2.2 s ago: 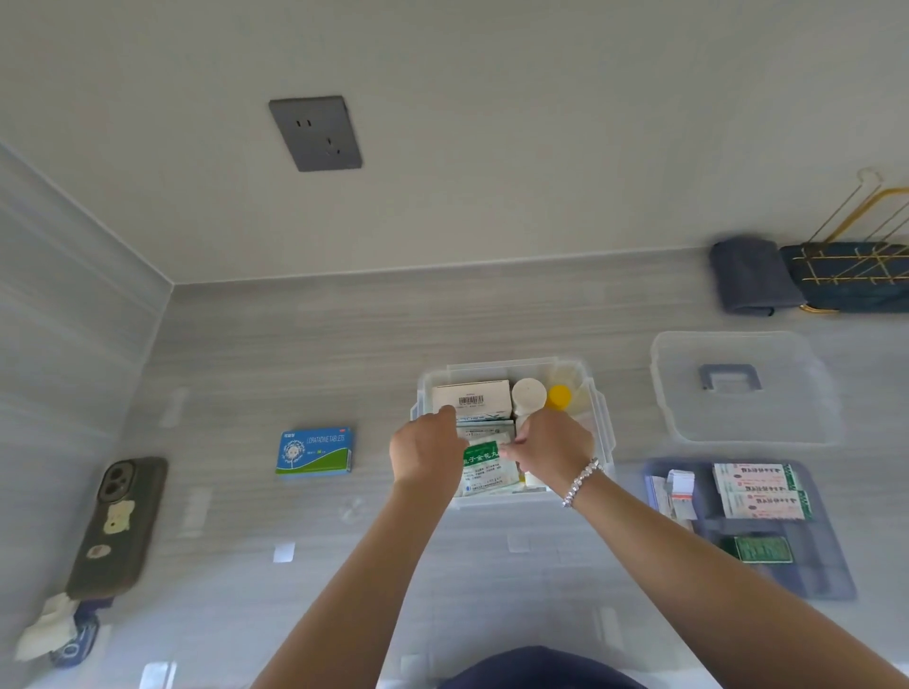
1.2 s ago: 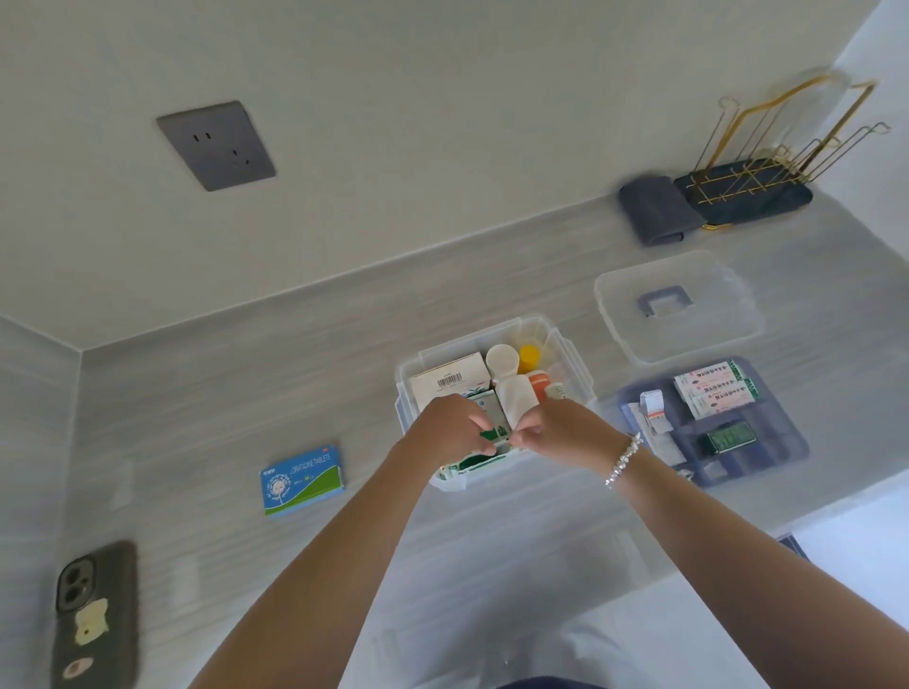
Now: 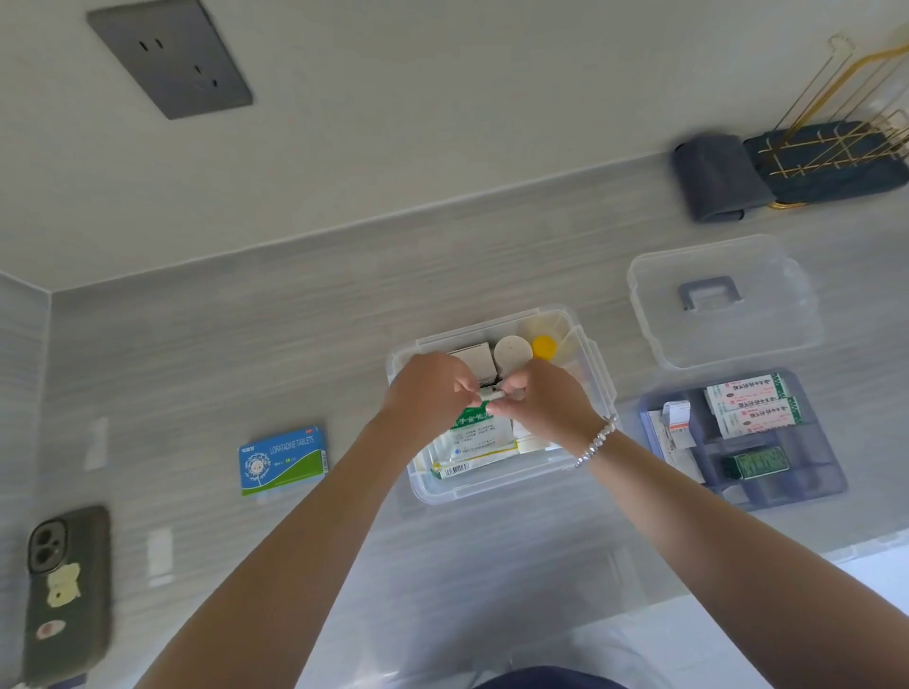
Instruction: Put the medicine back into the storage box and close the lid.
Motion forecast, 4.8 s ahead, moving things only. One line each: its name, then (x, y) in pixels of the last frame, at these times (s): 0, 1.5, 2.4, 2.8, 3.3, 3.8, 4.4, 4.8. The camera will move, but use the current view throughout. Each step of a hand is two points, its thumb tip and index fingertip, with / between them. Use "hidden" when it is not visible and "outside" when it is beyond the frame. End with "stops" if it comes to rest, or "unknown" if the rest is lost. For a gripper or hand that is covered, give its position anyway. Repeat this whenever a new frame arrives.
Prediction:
purple divided tray with medicines: (739, 440) (739, 440) (741, 448) (777, 415) (528, 385) (498, 395) (499, 400) (526, 379)
left hand: (477, 394)/(477, 389) (646, 464)/(666, 477) (695, 456)/(675, 440) (691, 426)/(708, 411) (424, 410)/(443, 391) (400, 418)/(416, 430) (405, 422)/(391, 403) (434, 395)/(418, 377)
right hand: (487, 405)/(506, 414) (705, 480)/(694, 460) (799, 428)/(801, 412) (867, 383)/(863, 354) (626, 345)/(622, 319) (585, 353)/(584, 331) (584, 364)/(585, 341) (616, 343)/(621, 324)

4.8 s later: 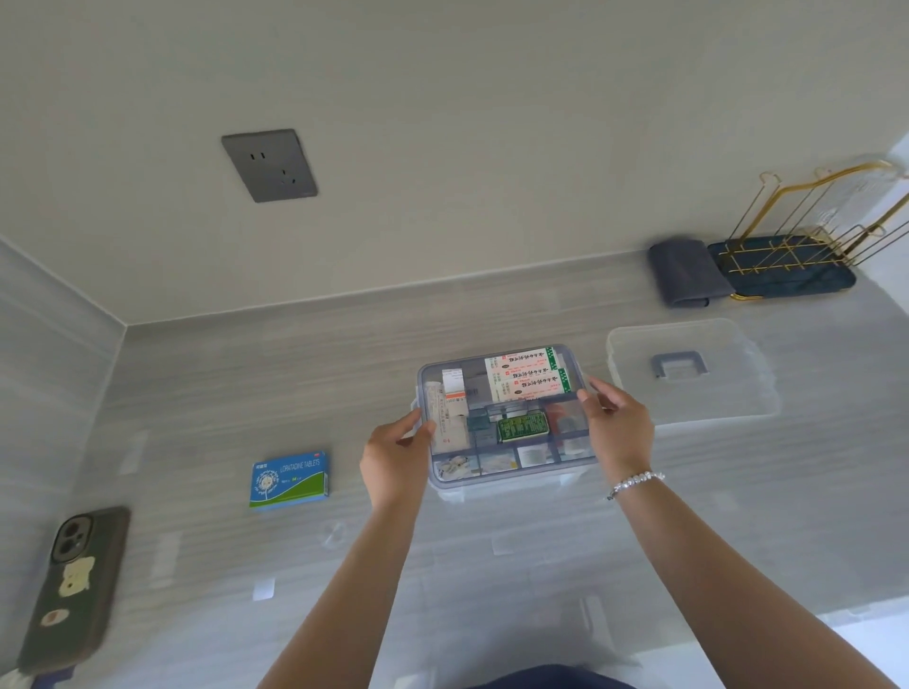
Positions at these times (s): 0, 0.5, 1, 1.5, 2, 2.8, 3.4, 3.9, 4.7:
purple divided tray with medicines: (506, 415) (529, 400) stops
clear lid with handle: (690, 371) (690, 371) (690, 371) (702, 358) (765, 308) (577, 361) (527, 398) stops
left hand: (426, 420)/(415, 406) (483, 391)/(483, 377) (700, 386)/(684, 369) (684, 386)/(631, 369) (739, 332)/(678, 286) (486, 334)/(478, 323) (450, 367)/(443, 371) (452, 375)/(428, 364) (448, 386)/(442, 404)
right hand: (583, 389)/(590, 376) (623, 390)/(627, 375) (768, 388)/(769, 373) (773, 382)/(782, 390) (868, 322)/(867, 300) (678, 293)/(669, 277) (593, 346)/(584, 348) (593, 356)/(592, 341) (593, 363)/(605, 384)

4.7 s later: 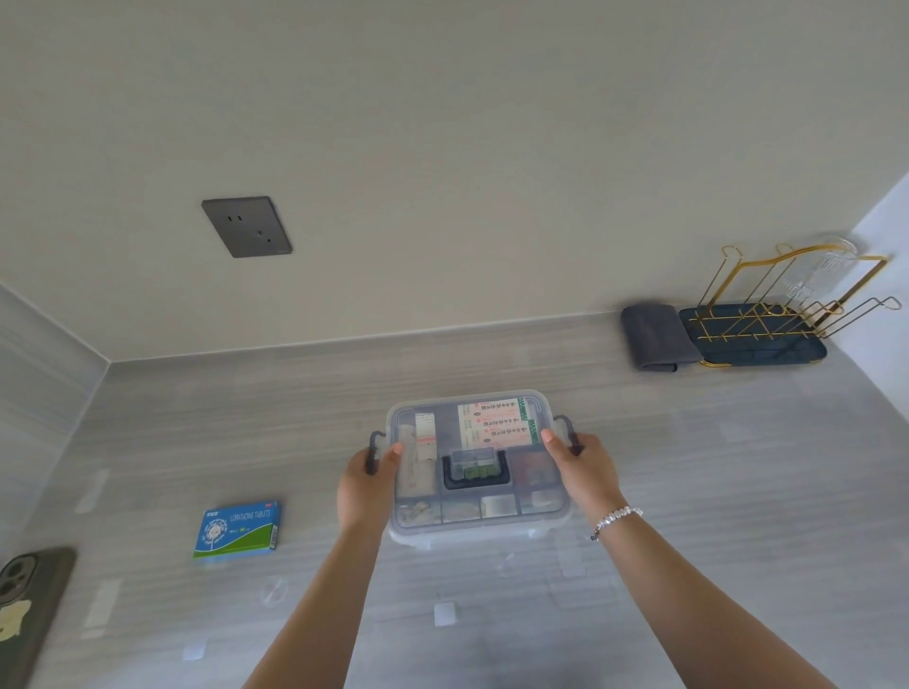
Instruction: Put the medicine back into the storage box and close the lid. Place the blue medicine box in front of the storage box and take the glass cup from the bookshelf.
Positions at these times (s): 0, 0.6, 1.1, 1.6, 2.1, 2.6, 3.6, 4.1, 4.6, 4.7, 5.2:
purple divided tray with medicines: (474, 466) (474, 466) (475, 463) (460, 365) (457, 329) (456, 323) (450, 328) stops
clear lid with handle: (474, 463) (474, 460) (475, 460) (461, 362) (458, 327) (456, 322) stops
clear plastic storage box: (474, 489) (474, 489) (476, 484) (461, 399) (458, 355) stops
blue and green medicine box: (237, 530) (237, 530) (237, 530) (237, 530) (237, 530) (237, 530) (261, 521) (439, 500) (467, 508) (469, 510) (462, 518)
left hand: (397, 445)/(392, 461) (392, 455)/(375, 437) (400, 470)/(402, 454) (391, 371)/(393, 367) (397, 334)/(396, 330) (394, 336)/(380, 333) (257, 529)/(233, 511) (419, 516)/(409, 480) (444, 515)/(428, 488) (440, 499)/(416, 476) (334, 402)/(350, 379)
right hand: (543, 429)/(556, 451) (548, 438)/(562, 419) (546, 452)/(544, 438) (527, 362)/(518, 355) (518, 327)/(516, 320) (513, 327)/(529, 318) (278, 519)/(269, 517) (466, 496)/(472, 488) (496, 502)/(499, 495) (495, 489)/(503, 482) (427, 369)/(422, 346)

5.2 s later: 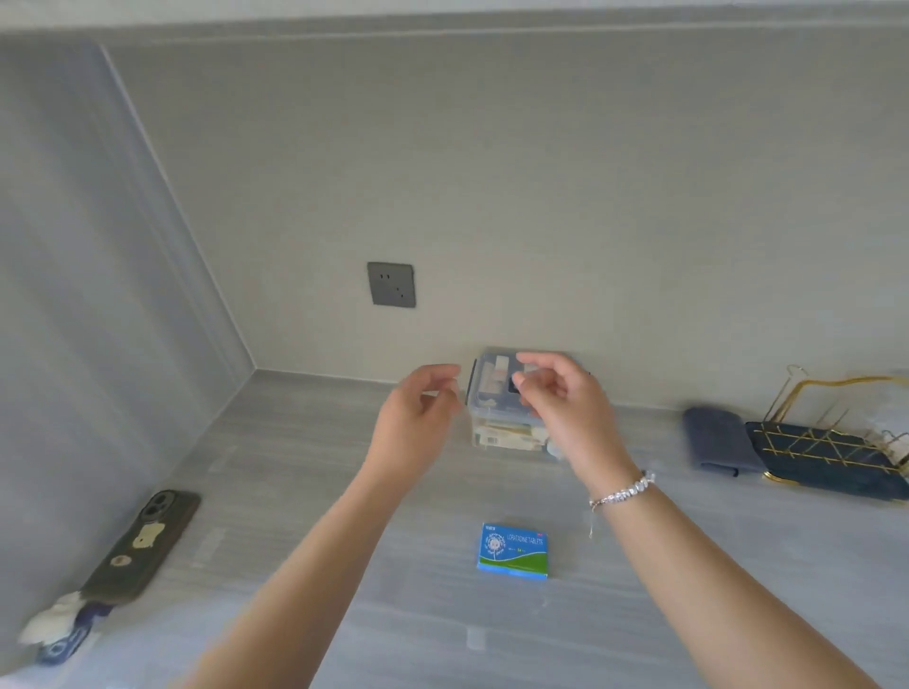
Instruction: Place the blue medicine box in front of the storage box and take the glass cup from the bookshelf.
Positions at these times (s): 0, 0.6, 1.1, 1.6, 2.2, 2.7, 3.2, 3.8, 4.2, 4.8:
ribbed clear glass cup: hidden outside outside outside outside outside (514, 446) (611, 532) (604, 539) (599, 543)
left hand: (449, 384)/(463, 371) (113, 24)/outside outside outside outside outside (491, 487)/(512, 411) (603, 567)/(603, 505) (603, 569)/(601, 510) (593, 579)/(588, 516)
right hand: (514, 375)/(514, 358) (180, 15)/outside outside outside outside outside (503, 485)/(543, 395) (612, 566)/(627, 507) (607, 573)/(617, 521) (604, 576)/(615, 521)

